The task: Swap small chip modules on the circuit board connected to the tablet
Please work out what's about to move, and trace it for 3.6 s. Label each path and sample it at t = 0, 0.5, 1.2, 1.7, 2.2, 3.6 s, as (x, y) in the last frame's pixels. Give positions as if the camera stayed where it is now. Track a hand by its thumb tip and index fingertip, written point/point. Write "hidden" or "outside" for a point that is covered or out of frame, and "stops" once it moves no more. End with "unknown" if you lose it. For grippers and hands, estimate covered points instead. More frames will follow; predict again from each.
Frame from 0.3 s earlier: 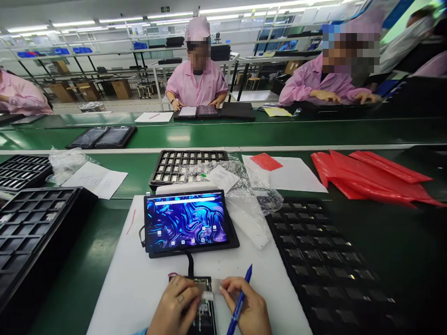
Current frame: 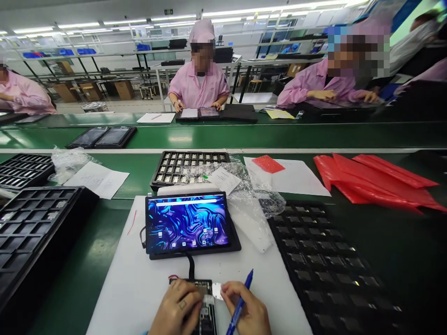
left hand: (197, 299)/(205, 300) (196, 300)/(205, 301) (198, 302)/(211, 296) stops

